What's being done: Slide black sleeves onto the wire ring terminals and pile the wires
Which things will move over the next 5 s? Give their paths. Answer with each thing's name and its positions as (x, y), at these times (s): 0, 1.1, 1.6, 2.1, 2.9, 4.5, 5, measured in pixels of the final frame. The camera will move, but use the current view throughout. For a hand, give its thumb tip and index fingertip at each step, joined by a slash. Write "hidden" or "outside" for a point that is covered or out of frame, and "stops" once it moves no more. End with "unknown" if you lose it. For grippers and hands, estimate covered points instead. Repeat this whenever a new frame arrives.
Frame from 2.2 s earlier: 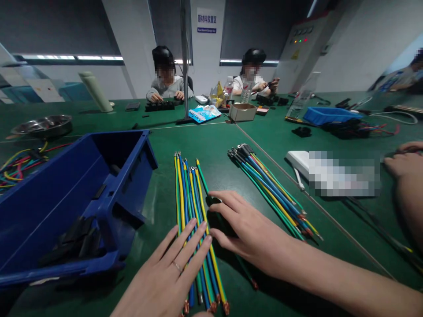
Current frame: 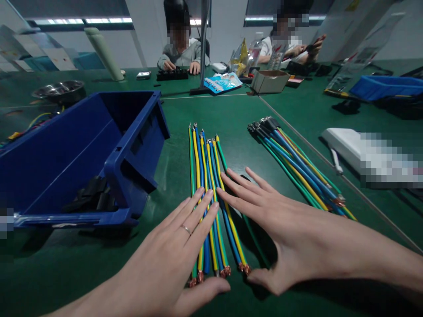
green-yellow wire with ring terminal: (242, 209) (263, 201) (276, 202) (303, 184) (269, 198) (261, 214) (289, 176)
right hand: (254, 276)/(218, 191) (245, 184)/(243, 183) (260, 188)/(245, 171) (271, 168)/(255, 159) (241, 179)/(226, 176) (260, 226)/(235, 196) (259, 179)/(248, 168)

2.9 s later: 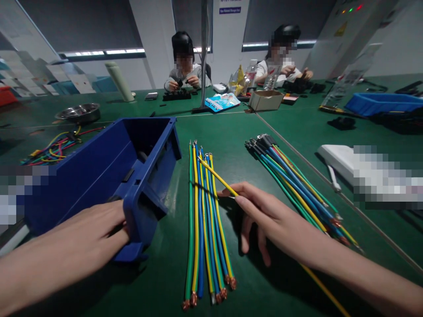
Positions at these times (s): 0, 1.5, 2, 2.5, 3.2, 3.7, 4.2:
green-yellow wire with ring terminal: (261, 217) (249, 234) (277, 196) (263, 188) (262, 208) (261, 218) (270, 215)
black sleeve: hidden hidden hidden (196, 265) (182, 228) (176, 231) (178, 226)
right hand: (234, 198)/(222, 193) (250, 246)/(224, 217) (251, 198)/(241, 187) (250, 193)/(246, 187) (251, 202)/(270, 224) (234, 219)/(271, 235) (243, 219)/(262, 224)

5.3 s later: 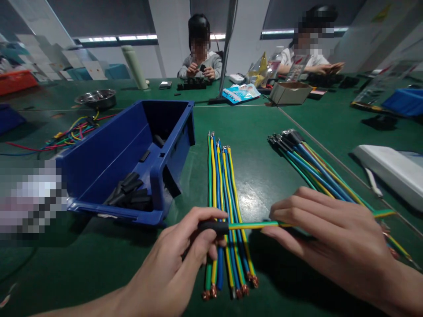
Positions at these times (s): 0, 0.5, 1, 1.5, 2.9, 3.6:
green-yellow wire with ring terminal: (294, 223) (295, 211) (293, 222) (292, 220) (317, 233) (319, 232)
black sleeve: (213, 228) (224, 218) (234, 231) (238, 227) (238, 241) (234, 246)
left hand: (212, 225)/(224, 219) (209, 223)/(213, 214) (216, 238)/(227, 228) (227, 226)/(222, 229) (221, 242)/(218, 266) (213, 242)/(207, 267)
right hand: (265, 229)/(272, 228) (277, 215)/(286, 218) (269, 227)/(278, 229) (266, 227)/(271, 229) (262, 239)/(253, 233) (267, 239)/(298, 248)

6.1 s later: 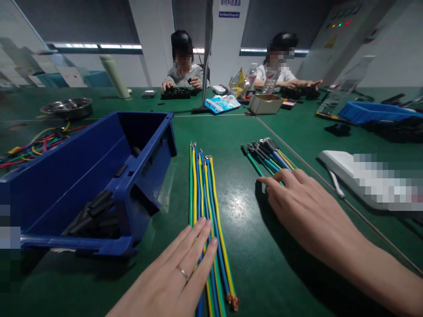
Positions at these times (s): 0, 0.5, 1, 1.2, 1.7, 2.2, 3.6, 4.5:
green-yellow wire with ring terminal: (274, 189) (285, 198) stops
left hand: (186, 271)/(215, 246) (205, 303)/(213, 236) (206, 312)/(214, 243) (210, 313)/(218, 240) outside/(206, 228) outside/(210, 235) outside/(225, 260) outside/(215, 251)
right hand: (270, 192)/(260, 184) outside/(212, 210) outside/(208, 230) outside/(209, 230) outside/(209, 212) outside/(212, 217) outside/(217, 218) outside/(212, 220)

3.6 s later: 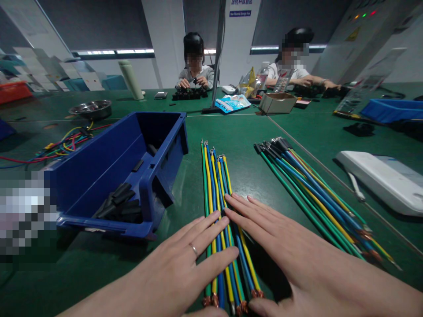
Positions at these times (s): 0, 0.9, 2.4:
green-yellow wire with ring terminal: (237, 220) (237, 220) (251, 225)
left hand: (223, 314)/(237, 253) (222, 313)/(227, 244) (220, 297)/(222, 226)
right hand: (254, 310)/(228, 213) outside/(223, 215) (248, 309)/(246, 253)

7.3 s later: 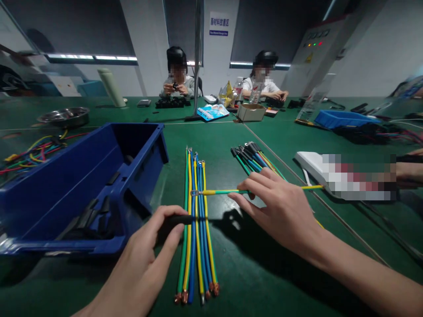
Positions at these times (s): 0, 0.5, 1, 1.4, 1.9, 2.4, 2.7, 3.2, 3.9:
green-yellow wire with ring terminal: (258, 190) (252, 198) (249, 202) (251, 199) (250, 202) (250, 198) (249, 200) (244, 203) (250, 220)
black sleeve: (180, 220) (177, 218) (179, 223) (182, 223) (191, 227) (196, 219) (198, 222) (198, 224) (203, 238)
left hand: (182, 223)/(185, 215) (175, 220)/(179, 215) (182, 223)/(189, 220) (180, 227)/(198, 214) (186, 231)/(202, 211) (187, 227)/(192, 215) (187, 228)/(192, 230) (189, 232)/(192, 235) (190, 236)/(184, 271)
right hand: (233, 197)/(241, 197) (233, 206)/(241, 202) (230, 214)/(235, 212) (229, 211)/(228, 208) (227, 214)/(224, 214) (231, 210)/(229, 208) (231, 212)/(230, 212) (223, 222)/(216, 212) (220, 237)/(206, 228)

